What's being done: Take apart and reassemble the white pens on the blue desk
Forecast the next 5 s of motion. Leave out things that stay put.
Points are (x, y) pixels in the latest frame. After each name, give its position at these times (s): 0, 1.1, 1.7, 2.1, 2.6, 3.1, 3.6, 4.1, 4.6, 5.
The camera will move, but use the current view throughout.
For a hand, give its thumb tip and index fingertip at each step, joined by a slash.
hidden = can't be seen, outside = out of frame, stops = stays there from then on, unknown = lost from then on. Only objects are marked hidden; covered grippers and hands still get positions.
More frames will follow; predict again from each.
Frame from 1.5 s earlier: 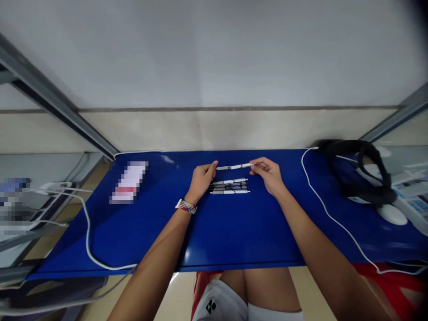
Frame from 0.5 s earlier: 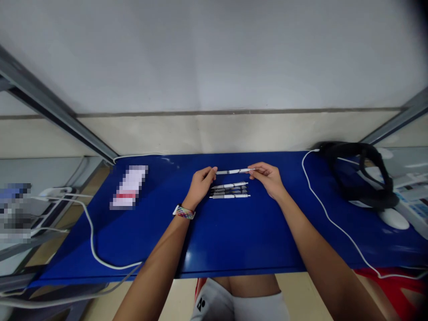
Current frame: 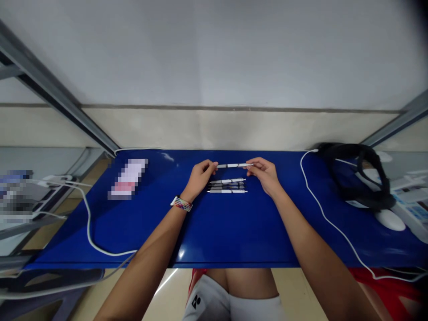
left hand: (218, 162)/(215, 172) (214, 159)/(205, 174) (223, 167)/(221, 169) (224, 165)/(218, 172) (224, 167)/(223, 167) (219, 159)/(218, 168) (219, 160)/(218, 171) (222, 165)/(220, 158) (215, 161)/(219, 157) (215, 161)/(217, 160)

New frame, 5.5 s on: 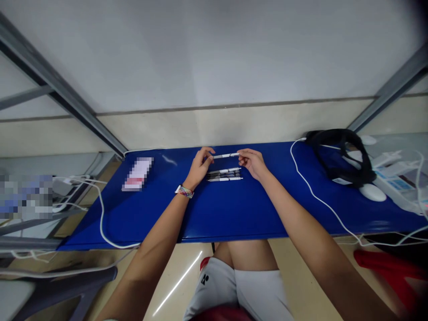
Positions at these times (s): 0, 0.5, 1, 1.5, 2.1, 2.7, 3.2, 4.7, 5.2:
right hand: (239, 153)/(239, 153) (237, 150)/(238, 149) (243, 146)/(238, 146) (242, 149)/(239, 145) (244, 148)/(241, 144) stops

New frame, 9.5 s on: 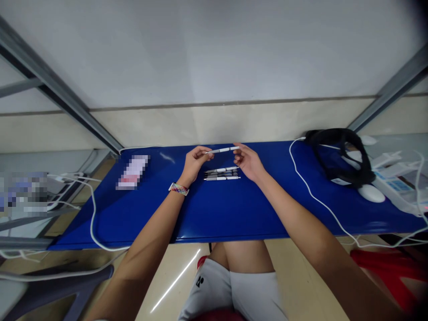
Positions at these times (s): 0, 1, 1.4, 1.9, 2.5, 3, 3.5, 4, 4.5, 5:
white pen with grey grip: (222, 150) (223, 167) stops
white pen with grey grip: (223, 178) (223, 178) (223, 178) (223, 178) (223, 178) (223, 178) (220, 182) (220, 182) (225, 163) (224, 155)
left hand: (213, 154)/(211, 152) (212, 168)/(214, 169) (213, 164)/(216, 166) (211, 156)/(216, 160) (209, 157)/(213, 158) (209, 158)/(212, 159) (205, 156)/(208, 156) (206, 155)/(209, 156) (220, 157)/(219, 161) (214, 154)/(214, 156)
right hand: (240, 146)/(235, 144) (233, 164)/(231, 166) (233, 164)/(231, 167) (237, 156)/(233, 155) (232, 162)/(227, 161) (229, 163)/(225, 165) (219, 183)/(218, 185) (220, 184)/(221, 184) (225, 163)/(226, 163) (235, 151)/(236, 153)

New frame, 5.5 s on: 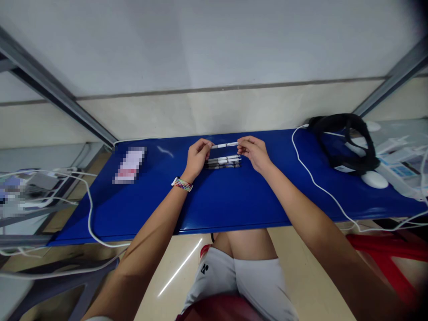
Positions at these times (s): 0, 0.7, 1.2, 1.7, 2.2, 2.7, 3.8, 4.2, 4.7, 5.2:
left hand: (213, 143)/(214, 148) (213, 143)/(212, 145) (216, 146)/(212, 141) (214, 143)/(212, 146) (210, 139)/(211, 151) (210, 144)/(210, 142) stops
right hand: (237, 141)/(240, 142) (238, 140)/(240, 141) (240, 140)/(242, 140) (240, 139)/(242, 139) (241, 139)/(242, 138) (242, 140)/(244, 139) (251, 139)/(252, 138) stops

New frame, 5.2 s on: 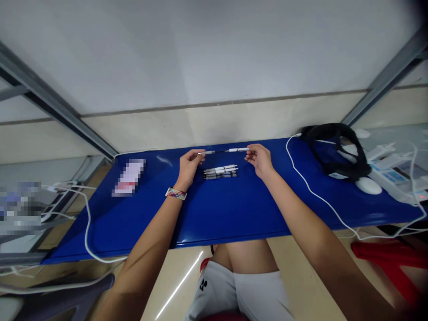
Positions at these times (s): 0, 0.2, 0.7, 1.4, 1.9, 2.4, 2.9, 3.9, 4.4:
left hand: (205, 154)/(205, 151) (205, 153)/(205, 152) (206, 155)/(205, 151) (212, 158)/(212, 155) (207, 150)/(205, 167) (209, 159)/(209, 151) (207, 154)/(211, 154) (211, 156)/(211, 155) (213, 157)/(212, 154)
right hand: (249, 148)/(250, 148) (249, 148)/(250, 148) (249, 148)/(249, 148) (242, 151)/(242, 151) (237, 153)/(238, 152) (237, 153)/(239, 152) (238, 153)/(239, 152) (239, 153)/(238, 151) (242, 145)/(238, 143)

